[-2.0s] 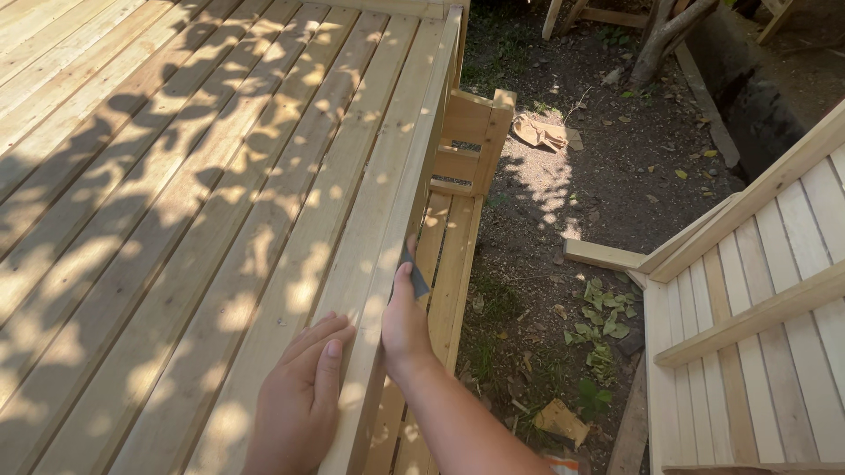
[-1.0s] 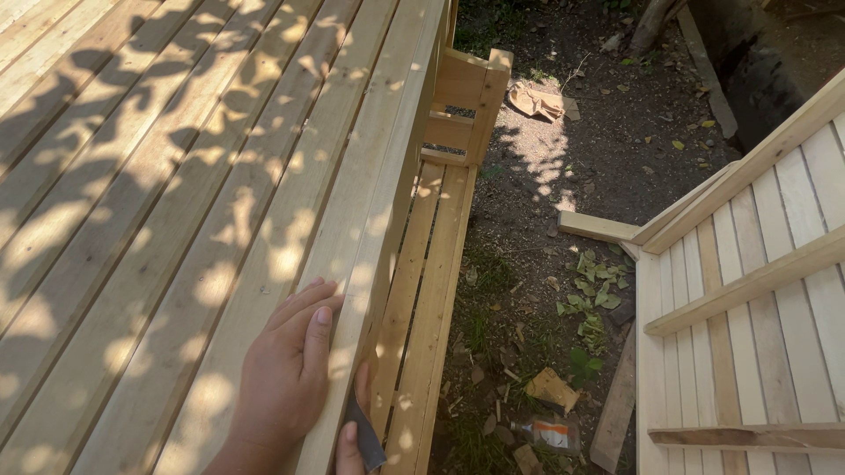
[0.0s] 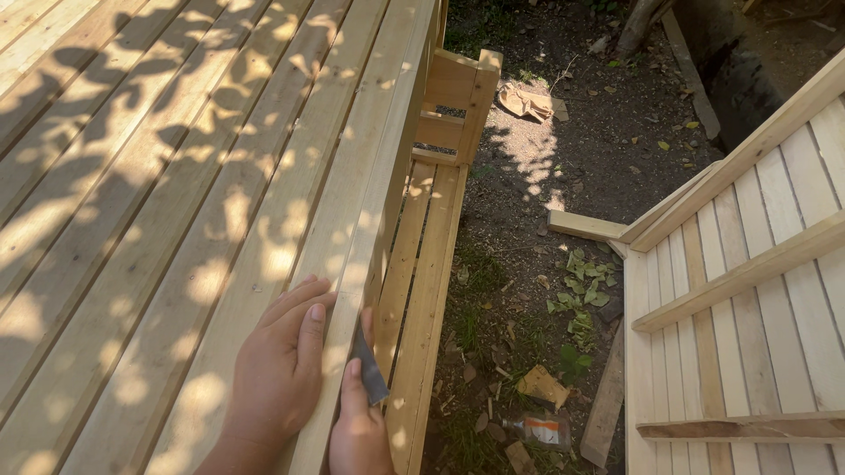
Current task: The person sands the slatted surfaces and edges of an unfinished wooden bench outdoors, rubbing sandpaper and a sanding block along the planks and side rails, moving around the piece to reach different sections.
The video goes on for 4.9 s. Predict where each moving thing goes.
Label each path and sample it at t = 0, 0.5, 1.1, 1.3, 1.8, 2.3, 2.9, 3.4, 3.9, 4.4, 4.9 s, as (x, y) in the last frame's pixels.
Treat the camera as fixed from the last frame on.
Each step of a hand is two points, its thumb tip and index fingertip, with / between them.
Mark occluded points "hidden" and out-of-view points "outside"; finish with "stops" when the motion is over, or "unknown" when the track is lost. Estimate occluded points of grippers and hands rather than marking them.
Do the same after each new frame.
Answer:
sheet of sandpaper: (370, 369) (394, 304) (399, 354) (413, 265) (400, 276) (397, 263) (408, 240) (406, 250) (401, 264) (399, 262) (367, 398)
left hand: (315, 308)/(330, 296) (328, 306)/(339, 293) (355, 310)/(351, 290) (355, 306)/(352, 287) (341, 315)/(340, 292) (335, 315)/(337, 294) (338, 315)/(339, 293) (340, 316)/(338, 295) (334, 318)/(333, 294) (333, 324)/(332, 300) (325, 323)/(336, 303)
right hand: (358, 357)/(344, 337) (382, 303)/(341, 298) (385, 345)/(372, 319) (400, 261)/(366, 257) (391, 276)/(350, 277) (390, 263)/(350, 268) (397, 232)/(359, 239) (397, 245)/(358, 250) (390, 256)/(352, 259) (387, 255)/(354, 256) (358, 366)/(370, 321)

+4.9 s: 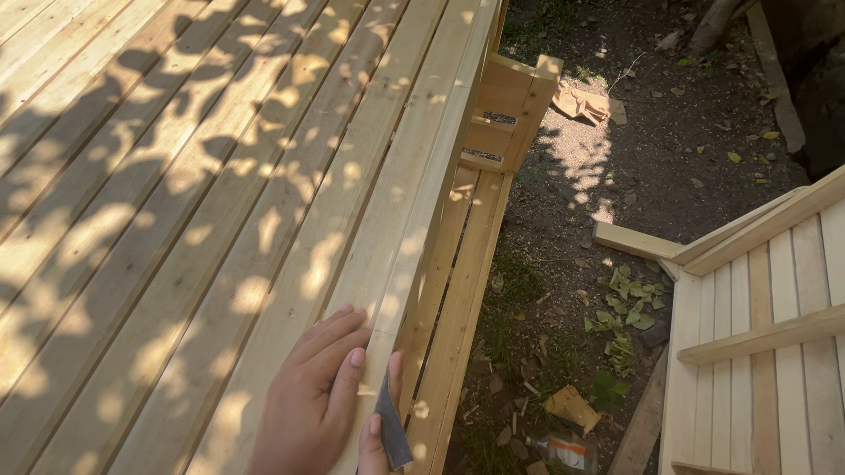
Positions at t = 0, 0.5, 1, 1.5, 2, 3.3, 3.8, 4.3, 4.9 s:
sheet of sandpaper: (392, 425) (425, 214) (342, 448) (408, 382) (420, 334) (393, 472) (420, 372) (419, 379) (405, 442)
left hand: (356, 349)/(368, 326) (353, 340)/(368, 324) (292, 413)/(271, 360) (304, 418)/(284, 360) stops
right hand: (386, 392)/(401, 342) (403, 220)/(420, 183) outside/(320, 453) (397, 396)/(393, 351) (410, 333)/(375, 319) (384, 466)/(363, 446) (409, 372)/(371, 365) (406, 379)/(367, 370) (392, 439)/(370, 414)

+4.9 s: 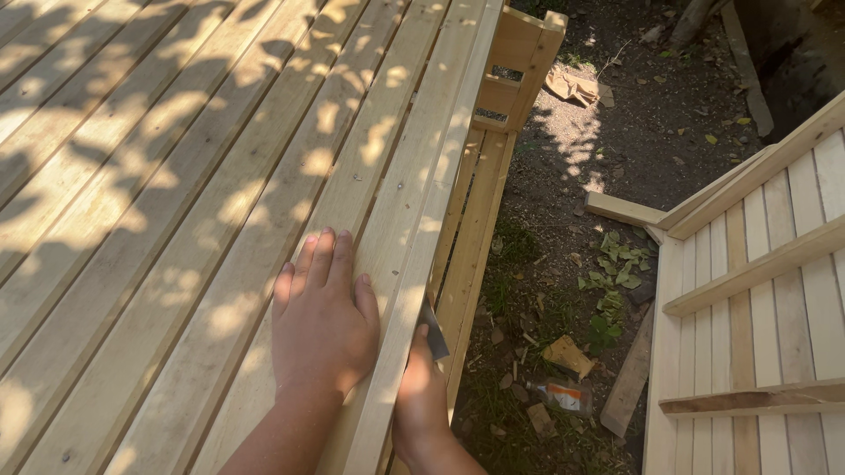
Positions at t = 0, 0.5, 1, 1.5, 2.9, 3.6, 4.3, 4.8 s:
sheet of sandpaper: (434, 331) (442, 287) (455, 167) (424, 315) (433, 308) (409, 383) outside outside
left hand: (361, 279)/(339, 234) (361, 282)/(337, 237) (365, 282)/(342, 234) (363, 276)/(344, 231) (308, 384)/(294, 324) (303, 384)/(288, 326) (299, 385)/(287, 325) (298, 390)/(285, 329)
right hand: (425, 324)/(400, 313) (434, 288)/(401, 286) (444, 162)/(453, 129) (415, 304)/(421, 265) (423, 313)/(441, 270) (397, 392)/(396, 346) outside/(387, 423) (374, 467)/(373, 413)

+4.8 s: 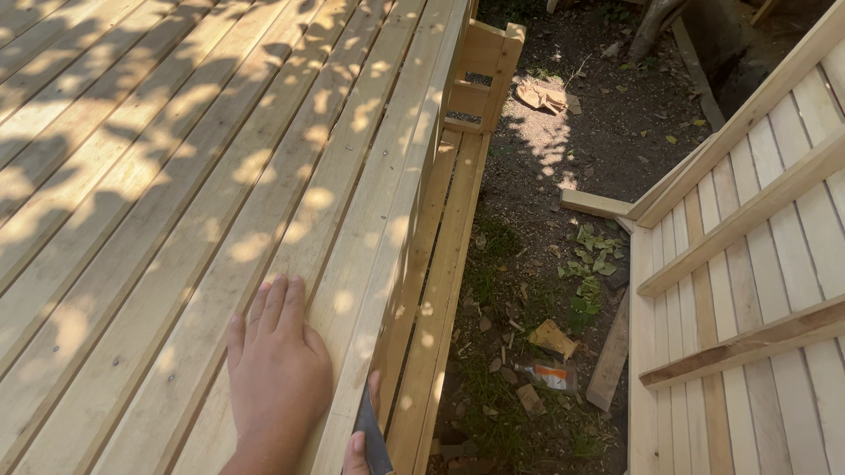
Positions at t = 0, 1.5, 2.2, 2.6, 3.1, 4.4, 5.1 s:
sheet of sandpaper: (372, 433) (417, 284) (384, 435) (419, 274) (414, 294) (413, 320) (383, 450)
left hand: (304, 326)/(291, 277) (309, 324)/(295, 275) (342, 307)/(319, 262) stops
right hand: (373, 398)/(370, 361) (409, 288)/(379, 283) (377, 421)/(384, 379) (410, 273)/(372, 275) (403, 289)/(368, 286) (402, 321)/(368, 320) (375, 435)/(371, 424)

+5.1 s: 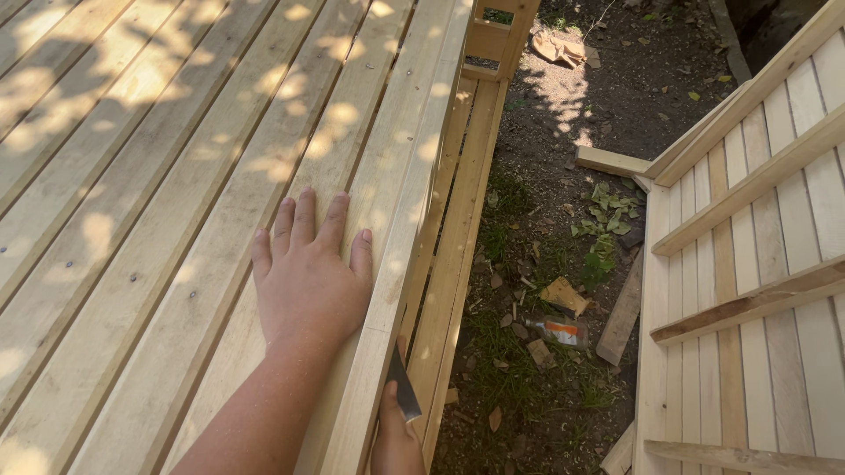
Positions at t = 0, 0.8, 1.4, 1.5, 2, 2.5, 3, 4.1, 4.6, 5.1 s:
sheet of sandpaper: (403, 385) (405, 260) (369, 320) (385, 238) (360, 398) (381, 339) (370, 471) (381, 448) (379, 450) (396, 392)
left hand: (361, 235)/(337, 191) (342, 259)/(342, 221) (295, 399)/(287, 346) (295, 397)/(288, 343) (307, 387)/(296, 332) (309, 383)/(302, 322) (303, 382)/(294, 329) (293, 389)/(286, 330) stops
right hand: (395, 370)/(389, 362) (378, 310)/(385, 247) (341, 385)/(324, 323) (365, 283)/(357, 241) (313, 474)/(318, 392) (329, 410)/(346, 350) outside/(386, 409) (377, 445)/(373, 389) (368, 443)/(374, 381) (388, 394)/(352, 373)

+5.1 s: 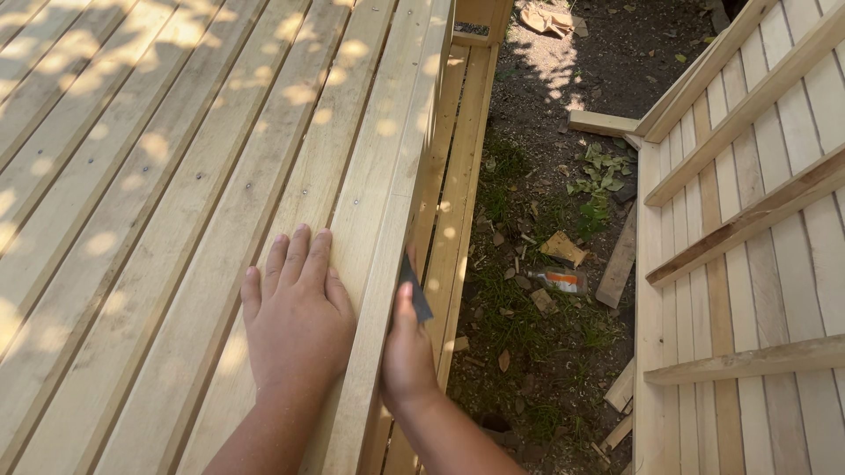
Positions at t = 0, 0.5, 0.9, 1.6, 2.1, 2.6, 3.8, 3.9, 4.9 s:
sheet of sandpaper: (415, 290) (421, 260) (423, 277) (426, 292) (423, 306) (420, 300) (395, 227) (388, 280) (383, 324)
left hand: (330, 274)/(319, 231) (330, 270)/(318, 228) (334, 267)/(321, 225) (337, 268)/(325, 227) (340, 269)/(327, 225) (338, 269)/(326, 224) (333, 273)/(321, 232) (335, 275)/(323, 234) (274, 280)/(282, 250)
right hand: (408, 285)/(375, 282) (414, 263)/(378, 268) (415, 269)/(379, 273) (416, 293)/(381, 292) (413, 312)/(385, 314) (408, 296)/(377, 293) (366, 274)/(373, 227) (352, 325)/(355, 271) (389, 343)/(384, 306)

